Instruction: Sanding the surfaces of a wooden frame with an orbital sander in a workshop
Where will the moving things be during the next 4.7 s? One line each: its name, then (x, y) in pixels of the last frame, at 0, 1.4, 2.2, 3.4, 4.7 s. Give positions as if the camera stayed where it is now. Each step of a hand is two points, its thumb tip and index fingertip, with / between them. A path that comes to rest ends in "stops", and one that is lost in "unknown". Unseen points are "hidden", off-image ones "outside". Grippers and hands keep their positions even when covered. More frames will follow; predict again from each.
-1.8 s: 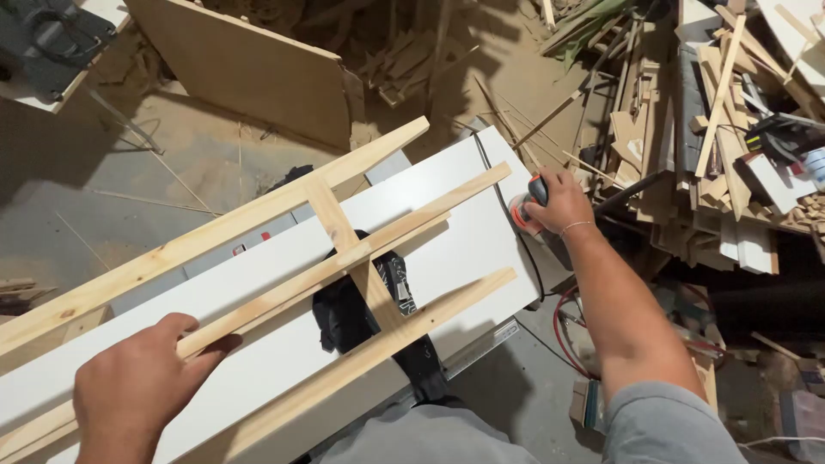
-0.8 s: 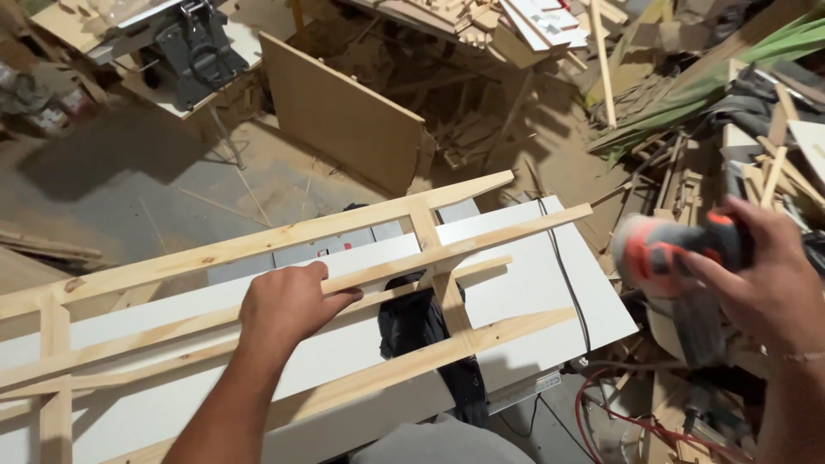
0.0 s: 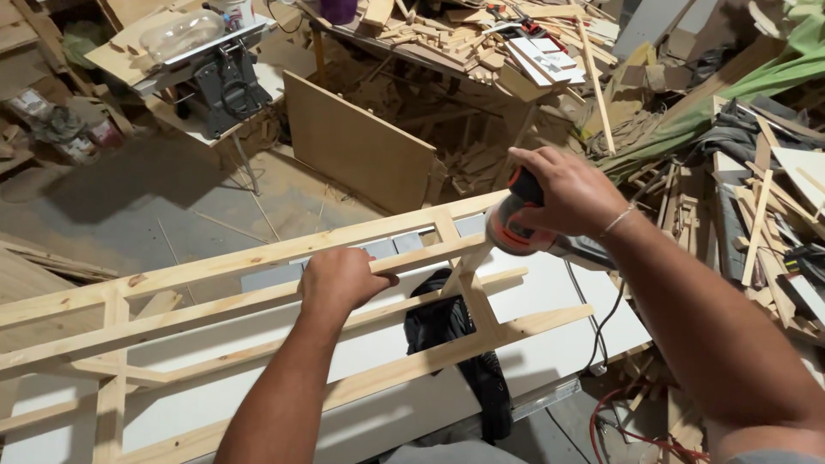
orange and grey orbital sander: (518, 219) (485, 224) (502, 219) (538, 207) (544, 208)
long pine wooden frame: (290, 316) (297, 307) (294, 308) (306, 295) (302, 318)
left hand: (386, 274)/(364, 278) (413, 271)/(406, 243) (401, 223)/(387, 200) (417, 265)/(393, 262) (420, 267)/(399, 258)
right hand: (516, 220)/(511, 154) (483, 222)/(471, 168) (501, 223)/(487, 165) (535, 203)/(526, 155) (541, 200)/(532, 149)

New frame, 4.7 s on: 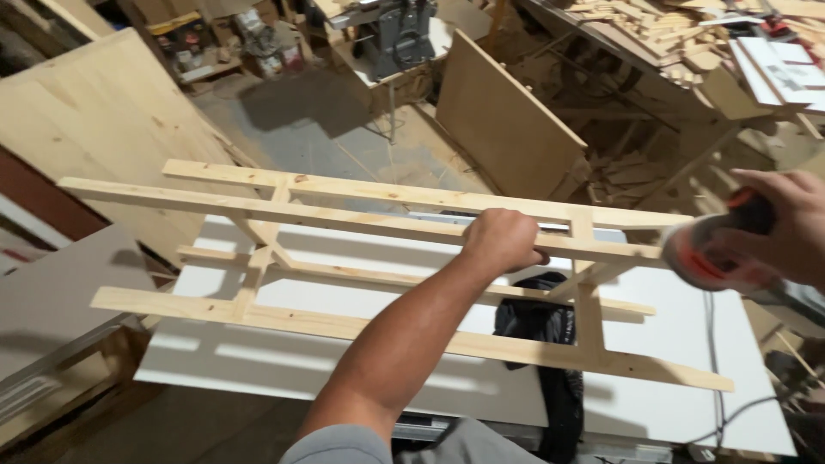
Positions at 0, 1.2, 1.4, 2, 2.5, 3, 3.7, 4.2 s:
orange and grey orbital sander: (719, 249) (717, 242) (776, 247) (667, 243) (640, 244) (783, 257) (765, 380) (718, 431)
long pine wooden frame: (412, 264) (428, 245) (429, 243) (423, 241) (423, 242) (422, 240) (419, 249) (417, 249)
left hand: (543, 261)/(523, 243) (540, 256)/(518, 243) (541, 258)/(519, 246) (542, 255)/(519, 241) (538, 259)/(513, 246) (534, 253)/(512, 237) (422, 365)/(438, 310) (412, 337)/(401, 318)
right hand: (719, 239)/(735, 175) (714, 241)/(725, 175) (776, 237)/(801, 183) (663, 235)/(676, 172) (634, 245)/(649, 182) (777, 258)/(811, 201) (771, 396)/outside (720, 448)/(776, 406)

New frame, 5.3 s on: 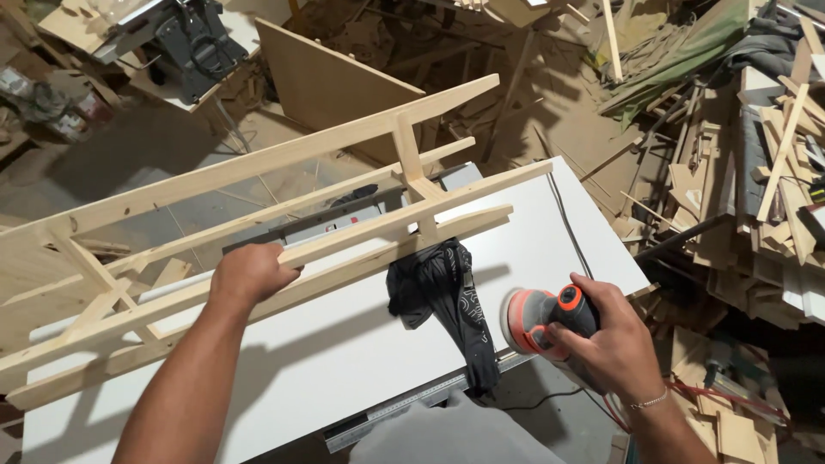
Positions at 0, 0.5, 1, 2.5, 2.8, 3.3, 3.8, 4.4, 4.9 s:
orange and grey orbital sander: (547, 320) (521, 292) (528, 282) (500, 261) (476, 264) (451, 235) (446, 245) (500, 257) (460, 278)
long pine wooden frame: (264, 238) (265, 237) (278, 266) (260, 270) (258, 275) (252, 279) (253, 277) stops
left hand: (289, 273)/(276, 271) (294, 281)/(279, 278) (320, 337)/(298, 332) (349, 218)/(323, 213) (348, 216)/(325, 212) (346, 217)/(323, 212) (348, 221)/(321, 212) (348, 219)/(323, 208) (351, 217)/(324, 200)
right hand: (554, 330)/(573, 278) (529, 307)/(546, 257) (532, 296)/(544, 240) (499, 270)/(495, 219) (477, 272)/(474, 224) (449, 239)/(458, 192) (445, 250)/(448, 205) (500, 264)/(506, 214) (464, 291)/(457, 236)

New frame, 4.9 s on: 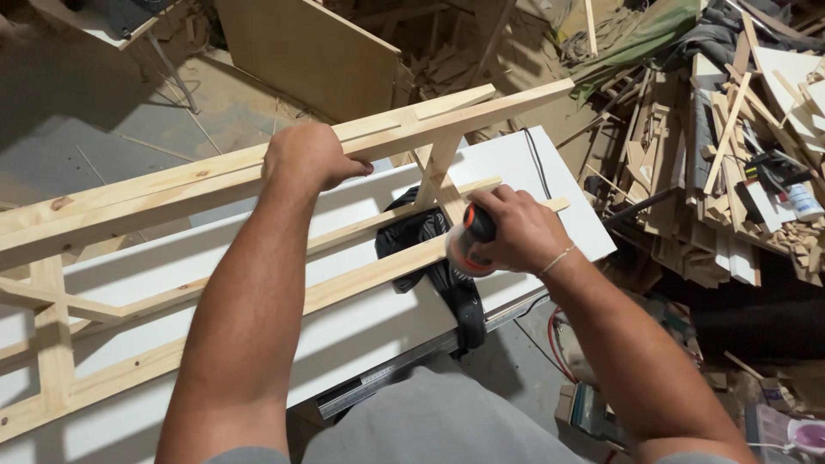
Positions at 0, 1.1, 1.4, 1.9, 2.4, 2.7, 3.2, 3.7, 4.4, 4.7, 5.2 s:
orange and grey orbital sander: (472, 242) (462, 203) (459, 189) (458, 200) (456, 198) (456, 199) (481, 220) (510, 210) (483, 218) (475, 214) (479, 199)
left hand: (364, 176)/(328, 157) (369, 170)/(328, 154) (367, 169)/(324, 156) (372, 157)/(320, 153) stops
right hand: (476, 255)/(469, 200) (460, 206)/(462, 155) (454, 186)/(456, 139) (452, 201)/(452, 152) (450, 198)/(452, 150) (451, 200)/(453, 153) (482, 229)/(470, 168) (510, 221)/(507, 158) (483, 227)/(475, 165) (474, 222)/(469, 162) (477, 204)/(479, 146)

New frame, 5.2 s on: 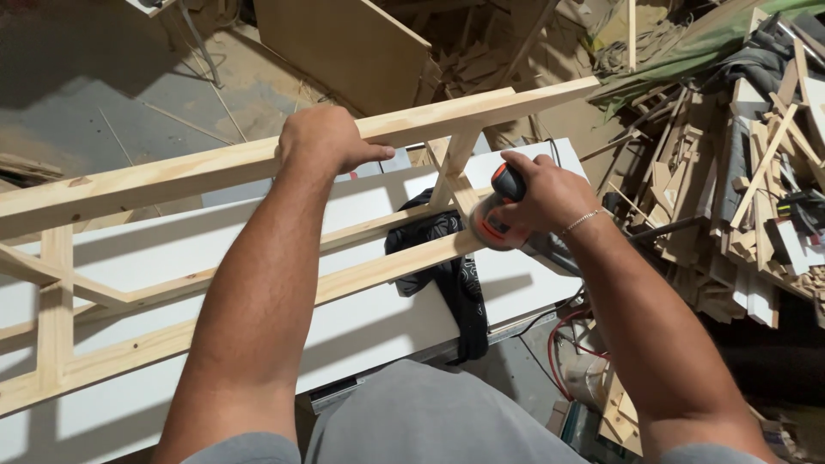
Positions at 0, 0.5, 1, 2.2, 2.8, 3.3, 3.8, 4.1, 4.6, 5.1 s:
orange and grey orbital sander: (500, 211) (483, 203) (533, 214) (490, 231) (522, 219) (480, 209) (474, 205) (466, 205) (511, 205) (501, 202)
right hand: (498, 216)/(506, 155) (480, 210)/(480, 148) (530, 220)/(538, 158) (488, 244)/(488, 178) (525, 227)/(524, 163) (480, 220)/(476, 156) (474, 215)/(473, 156) (468, 218)/(465, 157) (510, 212)/(515, 155) (500, 206)/(503, 152)

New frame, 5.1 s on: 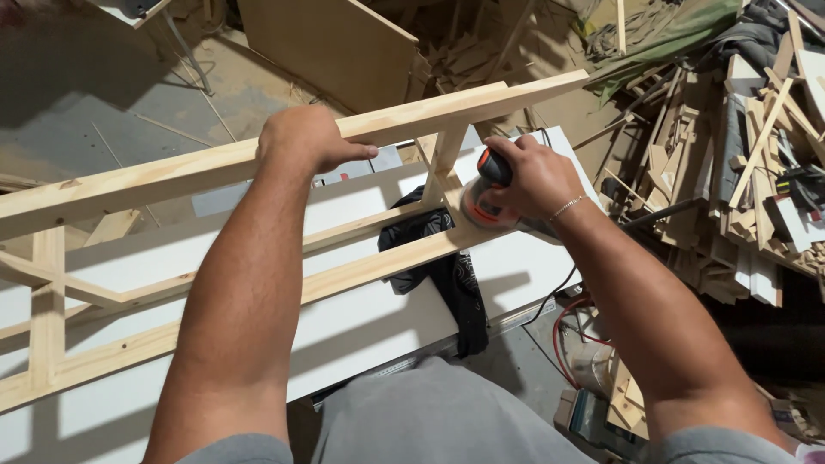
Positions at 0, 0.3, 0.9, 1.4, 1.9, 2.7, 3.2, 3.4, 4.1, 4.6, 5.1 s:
orange and grey orbital sander: (490, 195) (487, 195) (483, 192) (483, 201) (487, 224) (506, 219) (477, 203) (477, 203) (511, 184) (514, 204) (510, 212)
right hand: (488, 199)/(489, 145) (485, 200)/(484, 143) (483, 199)/(483, 141) (483, 209)/(482, 152) (489, 231)/(478, 175) (508, 227)/(499, 169) (477, 211)/(474, 156) (475, 211)/(471, 156) (509, 199)/(519, 138) (513, 212)/(510, 153) (512, 218)/(502, 162)

